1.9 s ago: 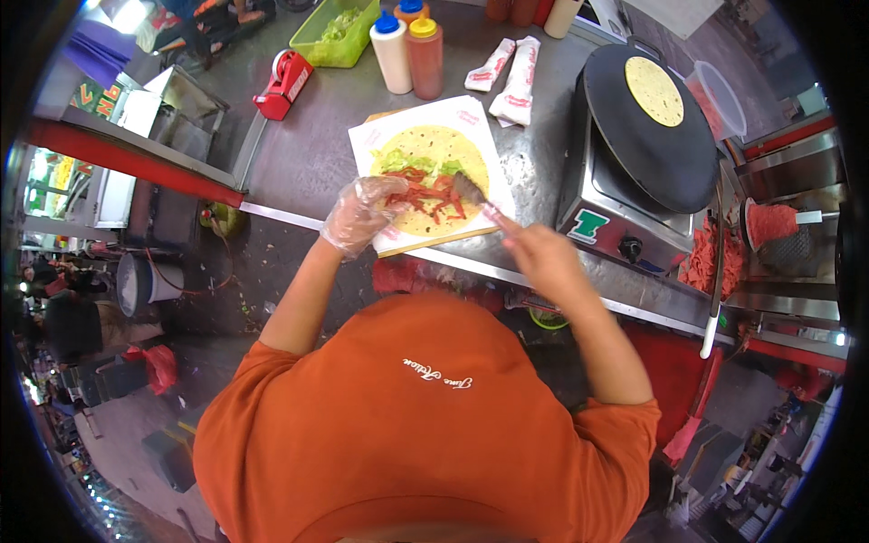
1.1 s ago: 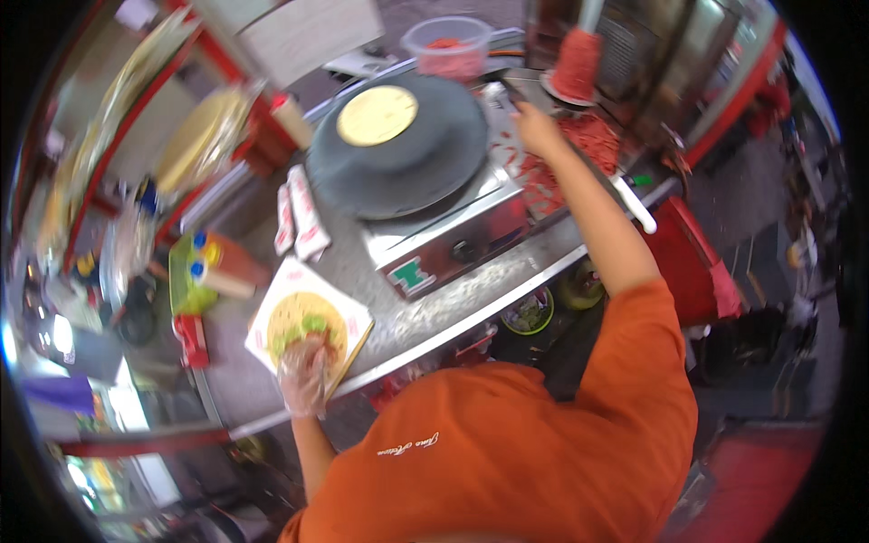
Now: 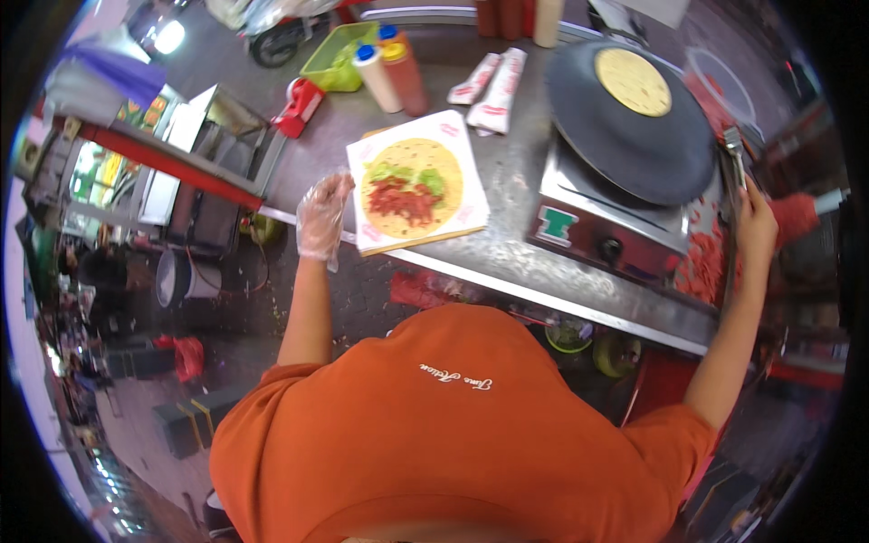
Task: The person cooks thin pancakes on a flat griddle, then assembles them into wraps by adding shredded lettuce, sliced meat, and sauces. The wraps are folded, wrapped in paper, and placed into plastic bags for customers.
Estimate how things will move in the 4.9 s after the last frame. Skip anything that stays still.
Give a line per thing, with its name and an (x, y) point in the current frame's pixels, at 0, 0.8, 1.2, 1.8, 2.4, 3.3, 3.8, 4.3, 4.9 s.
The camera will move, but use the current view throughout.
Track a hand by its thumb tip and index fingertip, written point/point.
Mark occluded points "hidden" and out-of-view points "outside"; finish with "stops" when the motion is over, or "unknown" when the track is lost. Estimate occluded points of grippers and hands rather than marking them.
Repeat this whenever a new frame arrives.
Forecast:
metal tongs: (737, 163) (473, 242) (562, 201) (682, 61) (690, 74) (712, 140) (500, 273) (690, 165) (747, 256)
small toasted pancake: (633, 83) (633, 83) (633, 83) (641, 51) (627, 80) (623, 99) (623, 99) (623, 99) (729, 232)
large plain pancake: hidden hidden hidden hidden hidden hidden outside outside (437, 111)
portion of sliced red meat: (403, 202) (435, 212) (409, 205) stops
left hand: (348, 188)/(350, 181) (403, 196)/(408, 190) (370, 173)/(369, 171) (373, 213)/(377, 194) (446, 271)/(459, 261) (374, 29)/(384, 19) outside outside (448, 20)/(454, 11)
right hand: (737, 187)/(741, 175) (479, 280)/(490, 267) (562, 251)/(573, 234) (717, 100)/(714, 110) (732, 112)/(728, 124) (719, 166)/(709, 172) (518, 315)/(522, 299) (707, 183)/(705, 211) (752, 279)/(747, 293)

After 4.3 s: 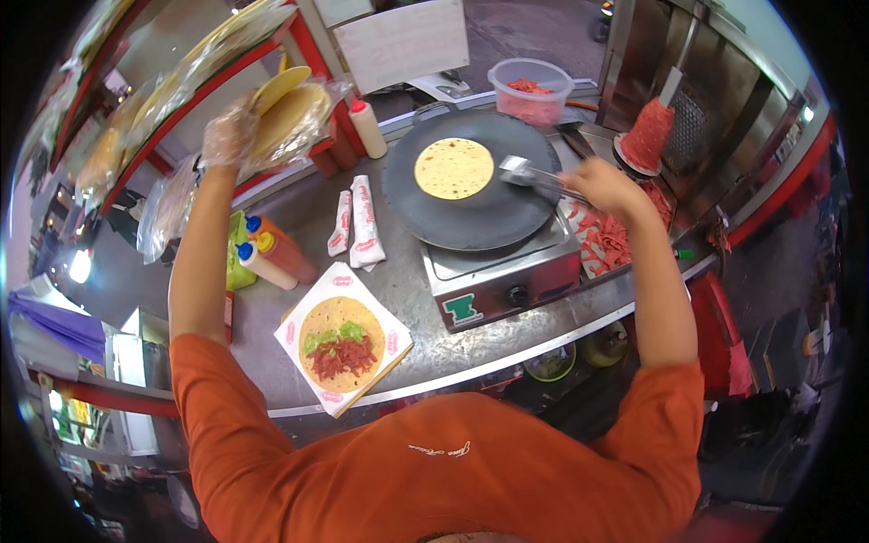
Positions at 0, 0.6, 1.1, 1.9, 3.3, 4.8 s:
metal tongs: (536, 178) (636, 196) (672, 250) hidden hidden hidden
small toasted pancake: (454, 168) (607, 194) (624, 211) stops
large plain pancake: (278, 90) (320, 281) (473, 177) stops
white sauce bottle with blue cap: (267, 267) (267, 267) (267, 267) (267, 267) (380, 290) (334, 297)
left hand: (254, 108)/(256, 94) (283, 216)/(284, 201) (515, 283)/(526, 272) (318, 330)/(316, 320) (356, 429)/(356, 424) (312, 401)/(331, 399)
right hand: (559, 179)/(572, 201) (653, 207)/(657, 220) (679, 280)/(680, 275) (517, 307)/(511, 303) (375, 292)/(397, 266) (345, 290)/(357, 277)

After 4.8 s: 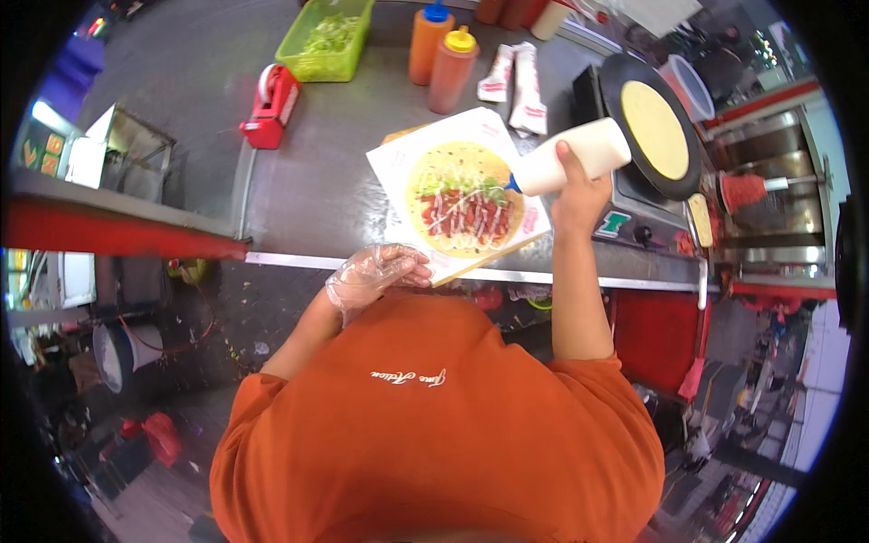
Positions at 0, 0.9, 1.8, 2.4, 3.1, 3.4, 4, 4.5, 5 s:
white sauce bottle with blue cap: (570, 157) (377, 65) stops
red sauce bottle with yellow cap: (452, 71) (449, 111) (573, 183) (347, 75) (349, 87) stops
orange sauce bottle with blue cap: (429, 43) (429, 43) (429, 43) (427, 42) (589, 184) (607, 175) (561, 160) (500, 141) (569, 168)
left hand: (412, 259)/(427, 262) (454, 148)/(457, 89) (472, 240)/(492, 253) (379, 87)/(314, 60) (445, 312)/(462, 287) (380, 305)/(371, 307) (343, 311)/(341, 312) (322, 304)/(321, 306) (388, 294)/(393, 298)
right hand: (550, 152)/(560, 145) (449, 123)/(472, 83) (531, 191)/(554, 164) (409, 67)/(434, 42) (562, 185)/(581, 165) (581, 174)/(601, 157) (542, 158)/(571, 139) (483, 157)/(512, 128) (531, 172)/(554, 153)

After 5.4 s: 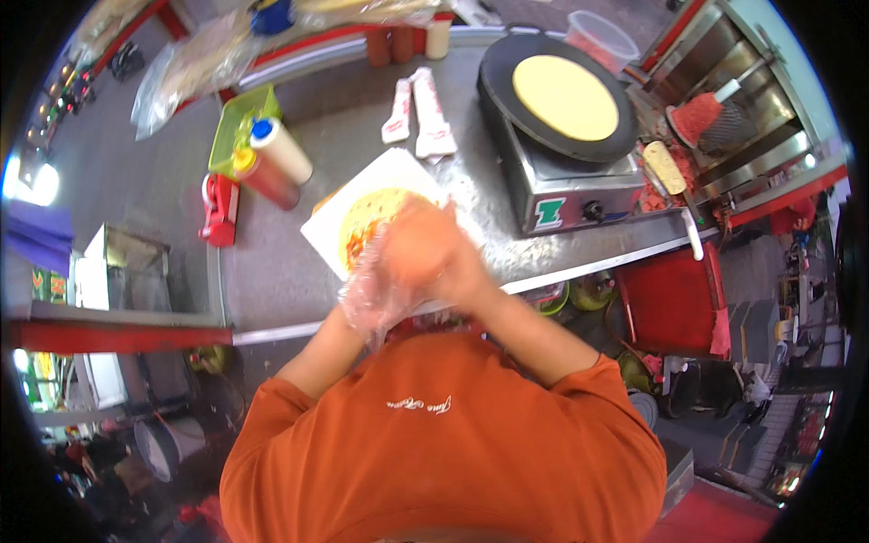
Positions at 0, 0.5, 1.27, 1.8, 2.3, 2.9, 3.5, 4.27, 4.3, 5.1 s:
pancake wrap with lettuce and meat: (372, 228) (372, 228) (391, 243) (394, 244) (397, 241) (387, 251) (370, 273) (377, 278) (381, 276) (379, 242)
printed white wrapping paper: (372, 220) (372, 220) (372, 220) (391, 239) (389, 241) (383, 246) (376, 246) (372, 250) (373, 250) (387, 227)
orange sauce bottle with blue cap: (417, 244) (344, 112) (346, 104) stops
left hand: (380, 230)/(424, 234) (327, 225)/(312, 211) (359, 279)/(362, 263) (354, 252)/(354, 240) (360, 264)/(362, 253) (382, 261)/(381, 241) (388, 288)/(391, 264) (383, 287)/(385, 268) (387, 278)/(386, 264) (377, 250)/(365, 231)
right hand: (409, 282)/(406, 220) (337, 136)/(356, 104) (384, 166)/(395, 151) (386, 165)/(391, 158) (387, 166)/(392, 160) (398, 215)/(407, 208) (375, 273)/(371, 247) (399, 270)/(400, 268) (398, 261)/(400, 259) (405, 250)/(402, 242)

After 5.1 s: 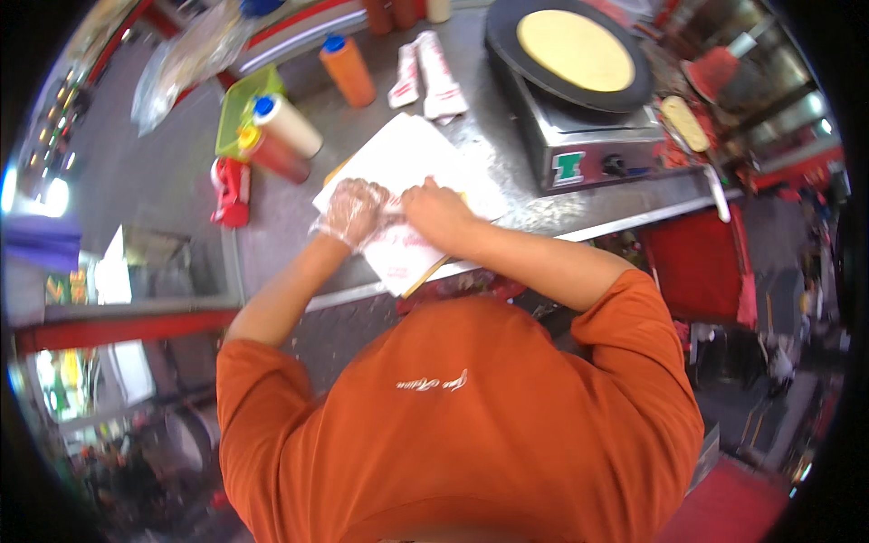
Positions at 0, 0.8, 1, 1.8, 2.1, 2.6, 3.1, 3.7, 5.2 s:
pancake wrap with lettuce and meat: (392, 206) (402, 242) (407, 215) (403, 187) (419, 165) (416, 170) (399, 189) (410, 193) (420, 170)
printed white wrapping paper: (401, 190) (398, 218) (401, 204) (398, 188) (414, 166) (413, 170) (397, 189) (399, 198) (419, 171)
left hand: (393, 216)/(380, 198) (388, 258)/(384, 233) (389, 235)/(389, 215) (404, 205)/(393, 187) (397, 216)/(388, 190) (400, 222)/(397, 197) (395, 227)/(395, 200) (419, 207)/(415, 175) (420, 232)/(419, 224)
right hand: (422, 213)/(418, 206) (433, 233)/(421, 222) (424, 192)/(430, 174) (401, 176)/(389, 160) (236, 205)/(240, 200) (267, 221)/(276, 218) (406, 189)/(413, 206) (413, 213)/(406, 168) (263, 261)/(267, 256)

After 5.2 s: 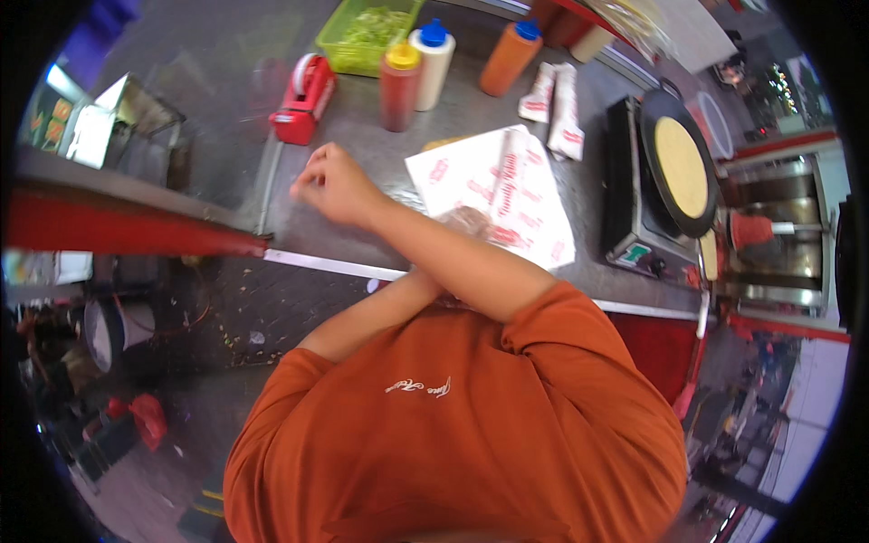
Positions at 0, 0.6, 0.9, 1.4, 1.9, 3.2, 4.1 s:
metal tongs: hidden hidden hidden hidden hidden (722, 278) (705, 163)
left hand: (482, 240)/(481, 231) (473, 217)/(457, 218) (496, 168)/(485, 163) (341, 336)/(390, 299) (232, 405)/(278, 348) unknown
right hand: (306, 193)/(312, 188) (508, 175)/(527, 148) (515, 172)/(520, 156) (417, 304)/(437, 271) (306, 294)/(329, 257) (691, 229)/(686, 225) (703, 171)/(702, 186)

